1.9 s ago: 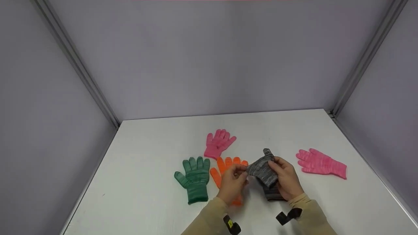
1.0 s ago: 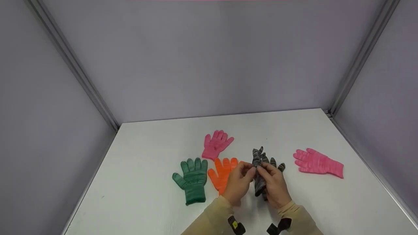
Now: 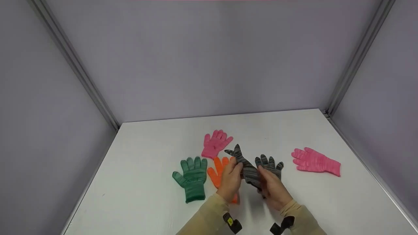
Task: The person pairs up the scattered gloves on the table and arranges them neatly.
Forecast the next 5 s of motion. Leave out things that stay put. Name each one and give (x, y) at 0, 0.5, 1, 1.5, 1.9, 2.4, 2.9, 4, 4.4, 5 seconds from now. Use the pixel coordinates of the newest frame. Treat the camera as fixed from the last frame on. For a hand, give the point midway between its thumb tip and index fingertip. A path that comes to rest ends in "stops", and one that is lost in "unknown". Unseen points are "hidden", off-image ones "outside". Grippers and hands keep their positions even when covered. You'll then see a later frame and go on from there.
gray striped knit glove: (248, 168) (256, 166) (260, 161) (263, 159) (266, 163) (267, 174) (268, 177) stops
left hand: (244, 162) (248, 165) (256, 168) (260, 163) (263, 168) (262, 185) (264, 191) (264, 192) (264, 191) (264, 183)
right hand: (256, 170) (261, 165) (267, 163) (272, 160) (273, 164) (273, 183) (272, 188) (280, 194) stops

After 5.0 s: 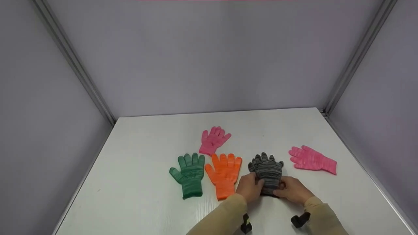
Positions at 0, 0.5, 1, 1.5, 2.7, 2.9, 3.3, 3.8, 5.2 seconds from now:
left hand: (262, 180) (260, 181) (258, 180) (264, 193) (264, 190) (264, 191) stops
right hand: (276, 191) (275, 190) (274, 188) (275, 190) (270, 170) (270, 171) (271, 170) (270, 170) (278, 176)

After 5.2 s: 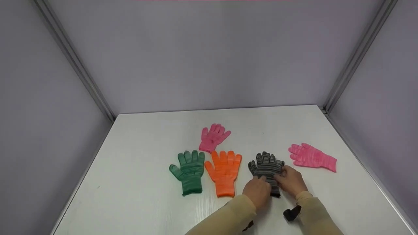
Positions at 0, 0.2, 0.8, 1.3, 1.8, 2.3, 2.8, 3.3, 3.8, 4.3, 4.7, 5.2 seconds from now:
left hand: (265, 190) (268, 192) (275, 197) (275, 199) (275, 200) (274, 199) (274, 201) (275, 200) (275, 200) (267, 199) stops
right hand: (277, 173) (277, 174) (276, 167) (278, 167) (279, 165) (278, 164) (279, 165) (279, 166) (277, 173) stops

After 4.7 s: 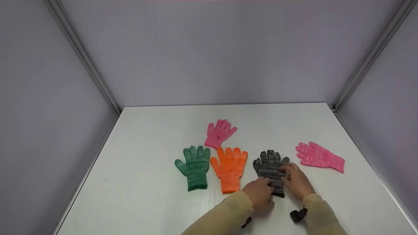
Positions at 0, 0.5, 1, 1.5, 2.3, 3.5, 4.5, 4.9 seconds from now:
left hand: (273, 199) (273, 198) (272, 198) (264, 174) (258, 169) (270, 182) stops
right hand: (280, 173) (280, 173) (273, 180) (272, 183) (272, 182) (268, 171) (265, 163) (269, 163)

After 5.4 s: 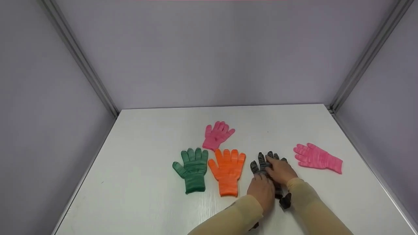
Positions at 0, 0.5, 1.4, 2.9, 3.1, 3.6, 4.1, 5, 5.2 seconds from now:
gray striped knit glove: (266, 170) (267, 169) (268, 170) (269, 170) (268, 170) (269, 170) (268, 170) (266, 160) (267, 164)
right hand: (266, 162) (267, 162) (272, 164) (278, 179) (277, 184) (277, 187) (273, 187) (268, 181) (269, 185)

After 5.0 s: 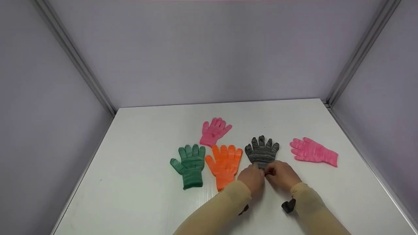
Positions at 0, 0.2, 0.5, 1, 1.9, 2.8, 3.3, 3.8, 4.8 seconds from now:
pink knit glove: (313, 151) (313, 151) (313, 151) (313, 151) (313, 152) (313, 151) (312, 153) (307, 159) (302, 165)
left hand: (258, 177) (258, 181) (258, 185) (258, 186) (278, 178) (287, 165) (287, 166) (293, 177) (301, 195)
right hand: (265, 176) (265, 179) (265, 182) (266, 181) (323, 152) (327, 150) (326, 159) (315, 171) (312, 176)

